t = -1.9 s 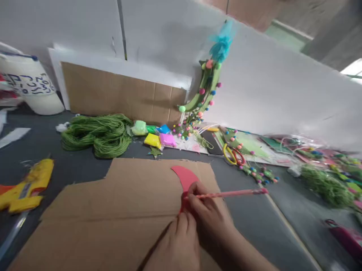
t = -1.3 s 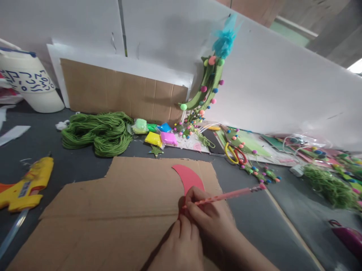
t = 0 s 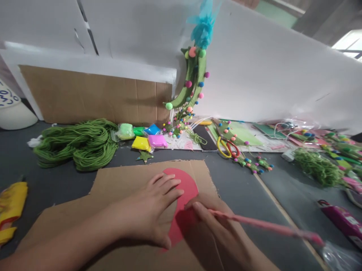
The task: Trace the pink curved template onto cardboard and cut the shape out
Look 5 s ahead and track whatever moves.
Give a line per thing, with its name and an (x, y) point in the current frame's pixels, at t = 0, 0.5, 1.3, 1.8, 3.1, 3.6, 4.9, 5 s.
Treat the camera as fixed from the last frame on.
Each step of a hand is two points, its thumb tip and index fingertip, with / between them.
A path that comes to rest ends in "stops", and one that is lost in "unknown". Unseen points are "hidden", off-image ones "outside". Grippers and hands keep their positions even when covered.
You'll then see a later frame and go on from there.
pink pencil: (255, 223) (235, 216) (224, 203) (218, 191) (218, 218) (220, 208) (219, 230) (225, 239)
left hand: (167, 248)/(184, 193) (167, 249)/(182, 194) (168, 249)/(182, 195) (166, 250)/(183, 193) (169, 246)/(182, 196) (163, 254)/(182, 194) (158, 256)/(183, 194) (156, 257)/(183, 194)
right hand: (191, 204)/(186, 210) (186, 212)/(183, 215) (181, 207)/(181, 216) (181, 204)/(181, 212) (172, 229)/(175, 243) (174, 223)/(175, 235) (170, 241)/(170, 255) (169, 244)/(171, 257)

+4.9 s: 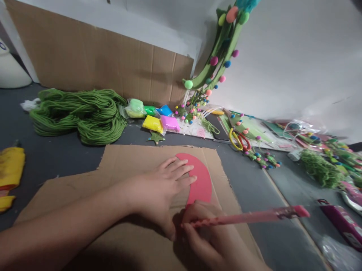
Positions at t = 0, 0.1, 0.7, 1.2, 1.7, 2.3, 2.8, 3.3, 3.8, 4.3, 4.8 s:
pink pencil: (244, 218) (250, 228) (249, 230) (242, 227) (253, 214) (266, 249) (206, 191) (252, 213) (229, 235) (221, 235) (217, 242)
pink crescent template: (201, 184) (201, 184) (201, 184) (201, 184) (201, 184) (201, 172) (196, 169) (204, 170) stops
left hand: (171, 237)/(196, 180) (168, 238)/(196, 180) (166, 242)/(196, 180) (166, 242)/(196, 179) (164, 237)/(196, 178) (167, 191)/(188, 165) (149, 214)/(171, 192) (140, 256)/(167, 218) (143, 255)/(169, 224) (141, 257)/(170, 225) (144, 254)/(172, 224)
right hand: (187, 224)/(187, 238) (185, 227)/(186, 240) (183, 234)/(180, 247) (181, 236)/(177, 249) (193, 214)/(187, 221) (217, 208)/(206, 213) (201, 172)/(201, 164) (210, 205)/(197, 209) (194, 207)/(202, 224) (193, 211)/(200, 230) (192, 218)/(200, 239)

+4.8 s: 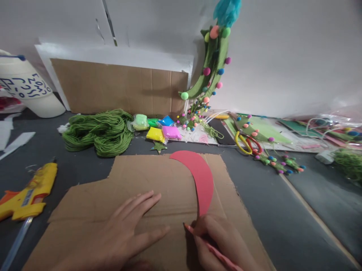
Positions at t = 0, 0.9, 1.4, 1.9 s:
pink pencil: (217, 253) (201, 261) (193, 266) (193, 268)
left hand: (145, 260)/(171, 230) (141, 249)/(170, 229) (135, 247)/(170, 230) (134, 248)/(170, 232)
right hand: (191, 226)/(200, 249) (189, 238)/(195, 265) (183, 244)/outside (184, 246)/outside

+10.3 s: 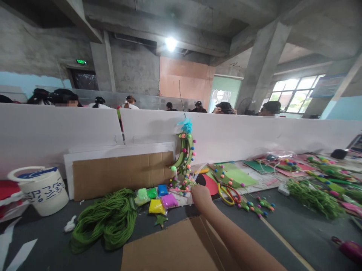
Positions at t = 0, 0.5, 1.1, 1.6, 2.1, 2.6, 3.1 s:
notched brown cardboard sheet: (173, 254) (173, 254) (173, 254) (173, 254) outside outside outside
scissors with yellow and red handles: (226, 191) (225, 188) (238, 194) (206, 266) outside (217, 270) (226, 246)
right hand: (190, 194)/(192, 190) (223, 191)/(225, 188) (232, 200)/(234, 203) outside outside outside (229, 258)/(228, 255)

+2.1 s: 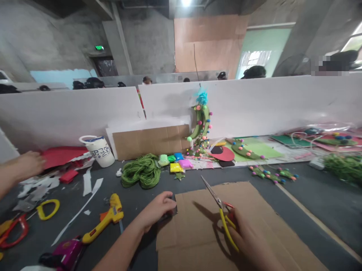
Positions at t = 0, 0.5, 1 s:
notched brown cardboard sheet: (221, 232) (225, 234) (228, 229)
scissors with yellow and red handles: (222, 209) (221, 207) (230, 191)
left hand: (176, 202)/(176, 197) (165, 234)/(162, 226) (176, 219)/(178, 201)
right hand: (227, 223)/(227, 221) (228, 222)/(225, 218) (232, 200)/(232, 199)

